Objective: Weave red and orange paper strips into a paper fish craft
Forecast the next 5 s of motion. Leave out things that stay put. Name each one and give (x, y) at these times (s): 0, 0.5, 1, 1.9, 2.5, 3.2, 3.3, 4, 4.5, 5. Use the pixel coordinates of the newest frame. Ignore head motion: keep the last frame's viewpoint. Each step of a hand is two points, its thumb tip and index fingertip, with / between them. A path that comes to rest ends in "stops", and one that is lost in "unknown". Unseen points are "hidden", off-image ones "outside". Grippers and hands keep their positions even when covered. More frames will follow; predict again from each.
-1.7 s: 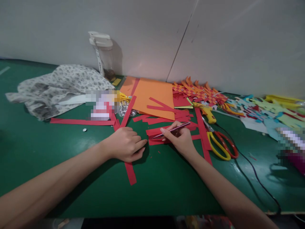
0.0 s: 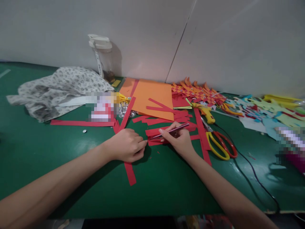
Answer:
left hand: (144, 147)/(143, 146) (144, 147)/(143, 146) (143, 147)/(144, 145) (143, 150)/(150, 144) stops

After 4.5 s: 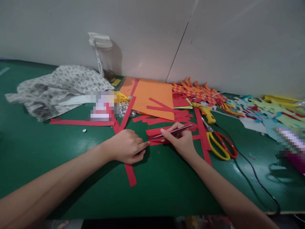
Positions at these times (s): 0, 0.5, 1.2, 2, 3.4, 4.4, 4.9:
purple craft knife: (173, 132) (176, 131) (176, 130) (202, 121) (184, 126) (184, 127) (169, 132)
folded red paper sheet: (162, 136) (164, 134) (165, 133) (161, 125) (154, 126) (161, 141) (160, 143)
narrow red paper strip: hidden (163, 142) (163, 142) (163, 134) (137, 107) stops
left hand: (145, 150)/(150, 145) (144, 150)/(151, 144) (144, 150)/(151, 143) (149, 142)/(144, 142) (140, 126)/(138, 127) (146, 140)/(144, 139) (146, 140)/(145, 140)
right hand: (161, 131)/(169, 134) (165, 129)/(173, 133) (166, 127)/(172, 132) (201, 113)/(192, 110) (171, 128)/(176, 128) (176, 122)/(179, 129) (163, 129)/(168, 134)

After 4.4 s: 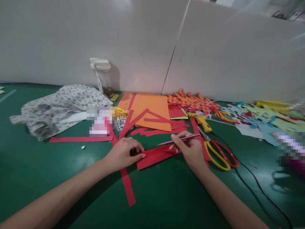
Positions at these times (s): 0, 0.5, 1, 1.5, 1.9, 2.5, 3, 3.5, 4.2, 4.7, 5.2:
purple craft knife: (180, 139) (167, 145) (178, 140) (189, 136) (195, 133) (200, 131) (195, 133) (170, 143) (184, 134) (180, 136) (190, 131)
folded red paper sheet: (160, 155) (159, 156) (161, 154) (163, 153) (163, 153) (163, 153) (154, 154) (146, 160) (142, 164) stops
left hand: (145, 154)/(144, 153) (145, 154)/(144, 154) (145, 154)/(144, 154) (145, 154)/(144, 154) (145, 154)/(144, 153) (145, 155)/(144, 153) (135, 156)/(132, 156) (142, 156)/(139, 156) stops
right hand: (173, 135)/(176, 141) (161, 142)/(166, 147) (173, 137)/(178, 141) (182, 132)/(188, 137) (189, 129)/(194, 135) (194, 128)/(200, 132) (188, 129)/(192, 134) (166, 139)/(171, 144) (177, 131)/(182, 136) (174, 132)/(178, 137) (183, 128)/(188, 133)

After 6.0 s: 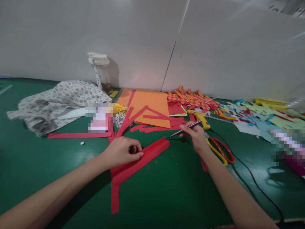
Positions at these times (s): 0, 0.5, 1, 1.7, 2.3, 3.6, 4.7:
purple craft knife: (185, 129) (166, 139) (186, 129) (182, 130) (167, 139) (178, 133) (169, 138)
folded red paper sheet: (141, 160) (141, 161) (141, 160) (141, 160) (141, 160) (141, 160) (152, 153)
right hand: (179, 125)/(184, 131) (161, 136)/(166, 140) (180, 125)/(185, 131) (174, 129)/(179, 133) (161, 136)/(166, 140) (171, 131)/(176, 135) (163, 136)/(169, 141)

